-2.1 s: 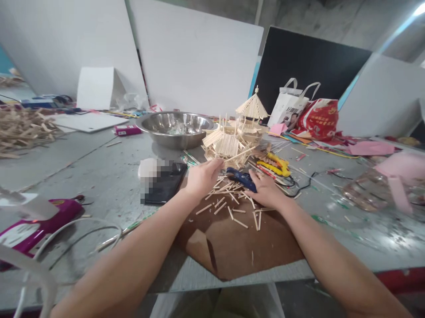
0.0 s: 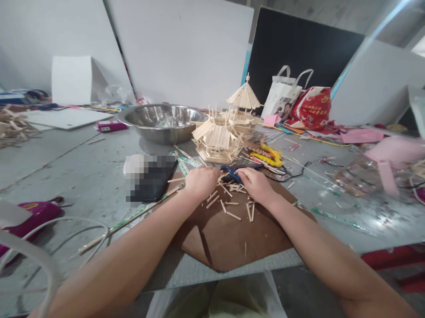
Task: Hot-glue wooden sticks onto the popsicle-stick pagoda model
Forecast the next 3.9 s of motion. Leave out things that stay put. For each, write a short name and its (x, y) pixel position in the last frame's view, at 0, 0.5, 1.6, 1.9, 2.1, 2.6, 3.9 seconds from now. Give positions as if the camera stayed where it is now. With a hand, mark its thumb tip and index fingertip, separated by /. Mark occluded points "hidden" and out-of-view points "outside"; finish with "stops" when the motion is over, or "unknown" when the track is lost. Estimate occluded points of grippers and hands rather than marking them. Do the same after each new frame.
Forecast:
yellow hot glue gun: (272, 153) (272, 153) (272, 153) (272, 153) (272, 153) (272, 153) (265, 125)
short wooden stick: hidden (241, 170) (233, 151) stops
left hand: (219, 175)/(217, 178) (233, 176)/(235, 175) (233, 151)/(230, 155) (231, 149)/(228, 154) stops
right hand: (239, 175)/(235, 176) (243, 168)/(243, 167) (238, 176)/(234, 177) (235, 180)/(231, 181) (234, 182)/(231, 183) (261, 158)/(259, 160) (261, 137)/(258, 135)

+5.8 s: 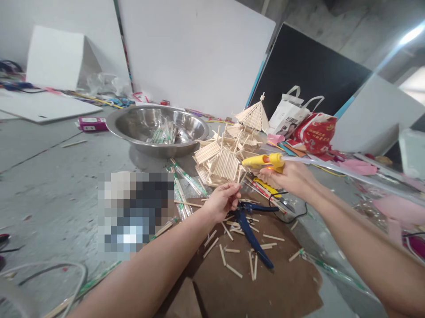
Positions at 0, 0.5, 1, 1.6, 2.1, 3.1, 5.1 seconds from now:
right hand: (263, 171)/(262, 164) (266, 171)/(268, 164) (263, 172)/(261, 167) (261, 179)/(263, 178) (262, 176)/(263, 175) (266, 171)/(263, 167) (264, 173)/(264, 171)

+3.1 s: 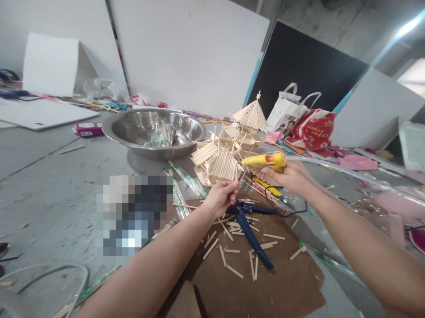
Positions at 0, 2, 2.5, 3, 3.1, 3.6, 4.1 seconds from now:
left hand: (239, 182)/(235, 187) (237, 180)/(233, 184) (236, 180)/(235, 182) (235, 180)/(235, 183) (235, 180)/(236, 183) (236, 180)/(237, 181) (242, 185)/(244, 188)

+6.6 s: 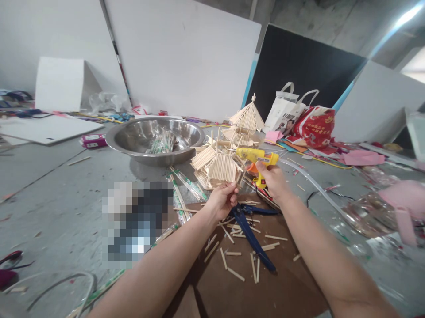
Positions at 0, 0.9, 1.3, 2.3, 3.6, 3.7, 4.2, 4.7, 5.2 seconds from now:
yellow hot glue gun: (259, 158) (250, 157) (250, 158) (248, 159) (247, 160) (247, 160) (246, 159) (269, 150) (272, 158)
left hand: (237, 183)/(234, 186) (235, 179)/(232, 187) (234, 178)/(231, 187) (234, 180)/(230, 186) (233, 181)/(230, 186) (233, 183)/(231, 186) (232, 181)/(230, 185) (240, 221)/(239, 223) (204, 219)/(205, 224)
right hand: (257, 163)/(250, 164) (247, 163)/(241, 163) (246, 163)/(240, 163) (243, 166)/(239, 163) (243, 166)/(237, 163) (243, 166)/(238, 163) (244, 166)/(238, 163) (265, 158)/(258, 157) (271, 167)/(265, 170)

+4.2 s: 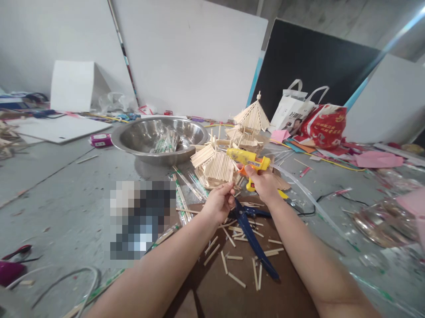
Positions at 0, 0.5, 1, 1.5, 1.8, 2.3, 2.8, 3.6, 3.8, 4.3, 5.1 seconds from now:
yellow hot glue gun: (250, 160) (273, 151) (277, 159) (274, 167) stops
left hand: (234, 182)/(233, 186) (241, 224)/(240, 226) (205, 220)/(206, 225) (213, 241)/(210, 244) (215, 250)/(215, 257) (221, 253)/(223, 259) (224, 236)/(229, 235) (211, 210)/(210, 207) (212, 237)/(209, 235) (215, 246)/(217, 245) (235, 200)/(230, 206)
right hand: (246, 167)/(240, 164) (269, 159)/(261, 157) (276, 169)/(269, 172) (275, 178)/(275, 188) (275, 179)/(274, 186) (275, 179)/(275, 188) (274, 178)/(271, 184) (273, 177)/(269, 183) (274, 177)/(268, 179) (273, 177)/(269, 184) (273, 176)/(268, 177)

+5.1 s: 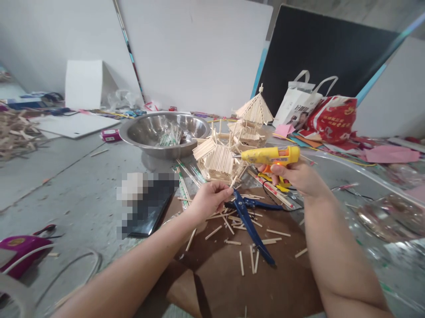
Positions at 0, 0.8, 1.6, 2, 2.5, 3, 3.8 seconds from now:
yellow hot glue gun: (272, 156) (261, 155) (261, 156) (261, 155) (261, 155) (271, 150) (291, 146)
short wooden stick: (235, 180) (246, 174) (239, 174) (239, 173) (239, 173) (240, 179) hidden
left hand: (234, 190)/(229, 196) (251, 178)/(247, 182) (239, 175)/(236, 179) (237, 173)/(234, 178) (237, 174)/(233, 177) (244, 186)/(240, 192) (224, 211)/(225, 215)
right hand: (269, 167)/(265, 169) (248, 169)/(250, 156) (250, 165)/(252, 159) (249, 166)/(252, 158) (249, 166)/(252, 158) (258, 161)/(260, 157) (278, 156)/(279, 154)

